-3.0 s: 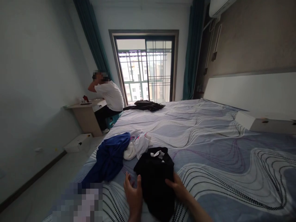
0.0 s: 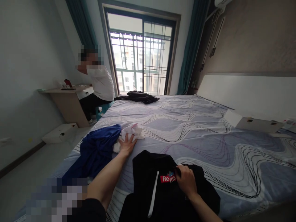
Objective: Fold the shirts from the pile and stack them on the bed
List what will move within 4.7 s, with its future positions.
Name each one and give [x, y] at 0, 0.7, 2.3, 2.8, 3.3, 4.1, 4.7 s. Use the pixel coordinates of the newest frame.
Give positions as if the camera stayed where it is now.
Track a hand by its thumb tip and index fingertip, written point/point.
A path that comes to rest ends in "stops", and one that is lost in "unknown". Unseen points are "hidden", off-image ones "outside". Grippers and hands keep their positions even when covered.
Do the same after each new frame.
black T-shirt with red logo: [166, 190] [164, 198] [161, 198] [159, 205] [169, 210] [163, 188] [154, 167]
crumpled white garment: [129, 134] [107, 135] stops
blue garment: [96, 150] [77, 151] stops
left hand: [131, 142]/[137, 140] [145, 165]/[138, 162] [112, 208]/[119, 206] [108, 221]/[109, 211] [136, 198]/[132, 182] [127, 149]/[127, 152] [117, 137]/[117, 138]
right hand: [177, 169]/[176, 169] [176, 168]/[175, 169] [200, 194]/[198, 173] [193, 198]/[184, 177] [205, 192]/[205, 176] [187, 148]/[187, 148] [167, 130]/[169, 130]

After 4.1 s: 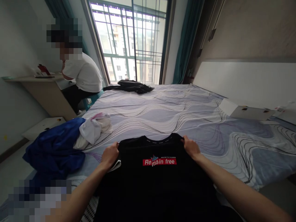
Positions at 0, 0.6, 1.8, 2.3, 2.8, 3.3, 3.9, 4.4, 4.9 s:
black T-shirt with red logo: [157, 184] [148, 161] [150, 182] [154, 198] [150, 196] [146, 175] [147, 164] [146, 151] [145, 152]
left hand: [117, 146]/[118, 148] [106, 133]/[106, 134] unknown
right hand: [182, 141]/[183, 141] [162, 123]/[163, 122] [214, 187]/[209, 184] outside [204, 217]/[200, 196] [144, 150]/[144, 141] [163, 126]/[166, 124] [163, 117]/[164, 117] [145, 124]/[146, 120]

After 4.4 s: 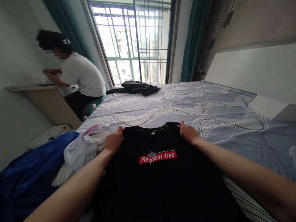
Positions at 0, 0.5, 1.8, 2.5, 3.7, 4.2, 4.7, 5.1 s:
black T-shirt with red logo: [160, 179] [158, 176] [157, 163] [159, 176] [164, 220] outside outside [161, 191]
left hand: [123, 130]/[121, 130] [147, 135]/[145, 129] [126, 121]/[122, 122] [149, 158]/[145, 147] unknown
right hand: [179, 125]/[181, 124] [154, 134]/[156, 128] [174, 114]/[176, 115] [166, 153]/[167, 143] outside outside outside [166, 189]/[165, 166]

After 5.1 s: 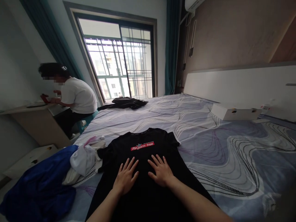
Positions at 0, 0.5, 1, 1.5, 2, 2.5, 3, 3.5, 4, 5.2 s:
black T-shirt with red logo: [146, 176] [151, 176] [151, 176] [148, 176] [146, 178] [143, 178] [138, 183] [139, 175] [140, 174] [145, 171]
left hand: [137, 171]/[139, 160] [136, 170]/[139, 159] [136, 169]/[138, 159] [136, 169]/[138, 159] [136, 170]/[139, 159] [136, 171]/[139, 160] [106, 155]/[94, 160] [97, 151]/[91, 153] [97, 152]/[95, 154] [136, 149]/[133, 148]
right hand: [148, 173]/[148, 160] [174, 135]/[178, 135] unknown

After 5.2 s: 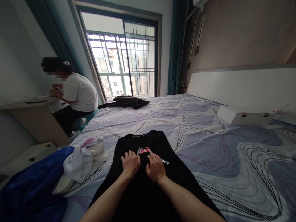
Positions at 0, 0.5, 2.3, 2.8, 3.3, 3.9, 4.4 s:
black T-shirt with red logo: [146, 180] [144, 171] outside outside outside outside outside
left hand: [136, 155]/[134, 152] [133, 149]/[130, 143] unknown
right hand: [148, 165]/[148, 156] [146, 146]/[149, 139] outside unknown

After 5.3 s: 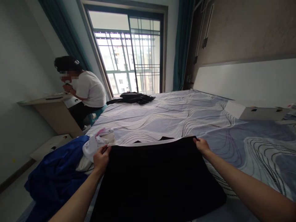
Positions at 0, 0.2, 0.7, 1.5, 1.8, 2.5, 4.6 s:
black T-shirt with red logo: [155, 179] [154, 173] [154, 175] [155, 172] [154, 171] [153, 175] [159, 203]
left hand: [111, 146]/[109, 145] [115, 139]/[112, 138] [148, 150]/[146, 142] [139, 146]/[135, 140] [140, 146]/[139, 141] [151, 174]/[150, 162] unknown
right hand: [193, 139]/[192, 141] [187, 132]/[187, 133] [157, 150]/[159, 142] [170, 139]/[171, 134] [154, 152]/[154, 144] [161, 180]/[162, 165] outside/[228, 216]

